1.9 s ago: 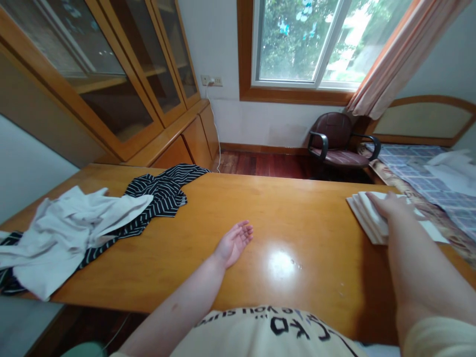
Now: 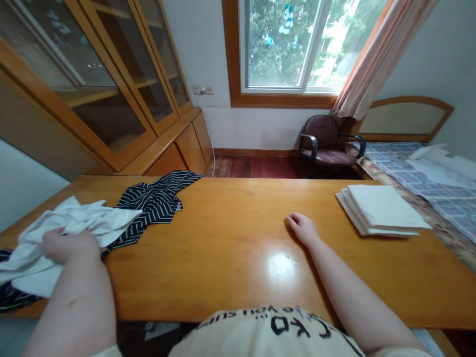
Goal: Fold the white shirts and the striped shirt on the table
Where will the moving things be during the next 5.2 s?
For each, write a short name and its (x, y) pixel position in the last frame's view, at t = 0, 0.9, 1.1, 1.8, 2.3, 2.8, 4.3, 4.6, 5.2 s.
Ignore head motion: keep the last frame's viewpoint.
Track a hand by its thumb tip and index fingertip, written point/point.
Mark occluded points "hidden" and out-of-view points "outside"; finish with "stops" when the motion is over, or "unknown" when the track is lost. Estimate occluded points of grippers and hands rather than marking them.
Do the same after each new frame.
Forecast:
white button-up shirt: (63, 238) (206, 225) (216, 225) (237, 231) (258, 218) (249, 208) (256, 229) (256, 230) (261, 244)
left hand: (93, 225)/(70, 229) (237, 235)/(232, 213) (244, 242)/(239, 215) (234, 229)/(232, 215) (209, 216)/(212, 215) (236, 231)/(232, 210) (238, 231)/(232, 211) (232, 221)/(235, 213) (242, 241)/(248, 233)
right hand: (288, 218)/(287, 223) (288, 217)/(287, 223) (286, 219)/(286, 223) (265, 241)/(264, 226) (309, 215)/(305, 210) (287, 224)/(285, 214) (284, 226)/(280, 227) (295, 220)/(287, 215) (271, 230)/(268, 219)

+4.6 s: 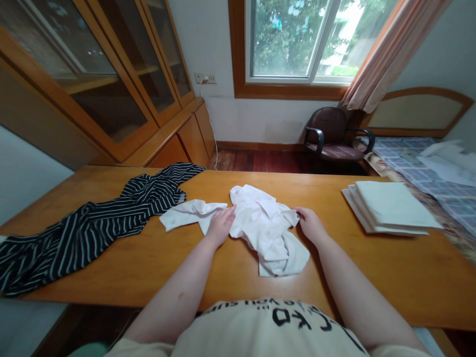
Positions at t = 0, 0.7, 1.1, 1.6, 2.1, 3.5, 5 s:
white button-up shirt: (259, 224) (264, 238) (263, 241) (261, 229) (261, 226) (270, 226) (269, 227)
left hand: (234, 215)/(237, 207) (244, 234)/(250, 227) (236, 218)/(231, 222) (207, 205)/(204, 210) (204, 205)/(201, 210) (216, 206)/(216, 202) (221, 217)/(220, 206)
right hand: (298, 215)/(290, 209) (274, 225)/(271, 213) (284, 217)/(281, 220) (297, 212)/(299, 210) (304, 208)/(307, 207) (305, 211)/(304, 212) (295, 222)/(294, 215)

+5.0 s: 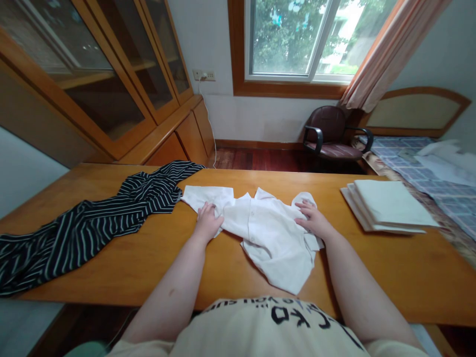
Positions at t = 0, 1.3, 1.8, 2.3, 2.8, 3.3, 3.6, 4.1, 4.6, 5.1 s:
white button-up shirt: (268, 226) (272, 205) (269, 202) (261, 200) (263, 214) (258, 212) (259, 211) (257, 216) stops
left hand: (220, 216)/(219, 205) (207, 205)/(204, 199) (240, 225)/(245, 224) (241, 227)/(240, 207) (248, 231)/(249, 219) (223, 208)/(217, 202) (226, 207)/(220, 202) (208, 205)/(210, 203) (225, 212)/(219, 198) (228, 217)/(228, 202)
right hand: (294, 221)/(293, 214) (299, 208)/(299, 200) (286, 226)/(283, 206) (293, 209)/(289, 214) (286, 222)/(279, 231) (282, 221)/(278, 214) (275, 227)/(270, 216) (283, 217)/(280, 209) (280, 221)/(282, 208) (286, 216)/(287, 210)

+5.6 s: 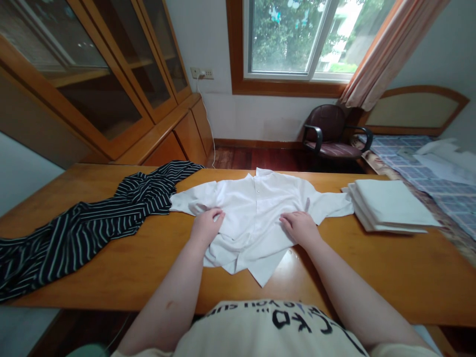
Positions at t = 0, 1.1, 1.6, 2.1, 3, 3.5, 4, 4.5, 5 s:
white button-up shirt: (257, 216) (259, 195) (259, 195) (261, 198) (260, 207) (262, 209) (263, 211) stops
left hand: (224, 214)/(224, 211) (231, 218)/(229, 204) (223, 214)/(227, 211) (222, 214)/(225, 211) (241, 235)/(238, 242) (223, 215)/(226, 209) (228, 220)/(232, 216) (213, 212)/(215, 207) (211, 226)/(212, 223)
right hand: (282, 218)/(282, 218) (276, 232)/(274, 215) (285, 218)/(284, 223) (316, 208)/(308, 212) (300, 209)/(299, 218) (306, 208)/(309, 212) (299, 218)/(300, 216) (311, 223)/(317, 227) (318, 228)/(318, 235)

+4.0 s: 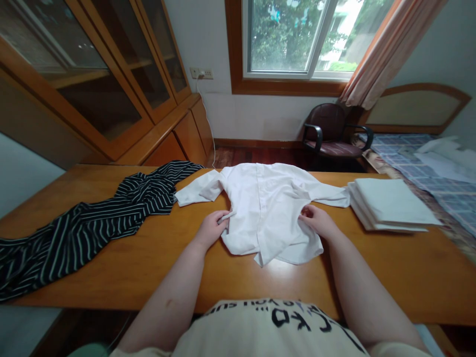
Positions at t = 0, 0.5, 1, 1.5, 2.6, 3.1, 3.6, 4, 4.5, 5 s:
white button-up shirt: (263, 210) (262, 212) (262, 213) (261, 216) (261, 224) (261, 225) (261, 224) (259, 221) (259, 223) (259, 229)
left hand: (228, 219)/(232, 215) (213, 212)/(215, 207) (211, 226)/(212, 223) (215, 242)/(212, 248) (235, 256)/(243, 243) (255, 283)/(267, 293) (258, 275)/(264, 250) (257, 276)/(261, 235) (276, 292)/(270, 294) (264, 276)/(268, 270)
right hand: (299, 217)/(300, 215) (311, 222)/(317, 226) (318, 227)/(319, 234) (312, 240)/(318, 247) (289, 281)/(279, 257) (292, 246)/(293, 253) (286, 260)/(279, 237) (288, 268)/(283, 231) (285, 255)/(284, 234) (277, 248)/(281, 243)

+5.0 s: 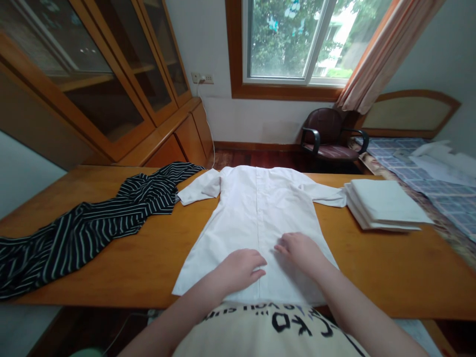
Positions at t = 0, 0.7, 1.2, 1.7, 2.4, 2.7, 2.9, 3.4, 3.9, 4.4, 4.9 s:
white button-up shirt: (259, 228) (258, 229) (258, 232) (255, 236) stops
left hand: (264, 273)/(268, 268) (246, 210)/(241, 196) (231, 211)/(223, 200) (247, 211)/(242, 196) (242, 220)/(236, 205) (200, 202)/(200, 199) (191, 204)/(190, 197) (202, 202)/(201, 199) (194, 199)/(186, 192) (236, 218)/(245, 206) (231, 211)/(228, 199)
right hand: (277, 246)/(280, 242) (270, 213)/(275, 197) (270, 216)/(274, 201) (268, 231)/(273, 212) (258, 212)/(261, 197) (262, 210)/(266, 196) unknown

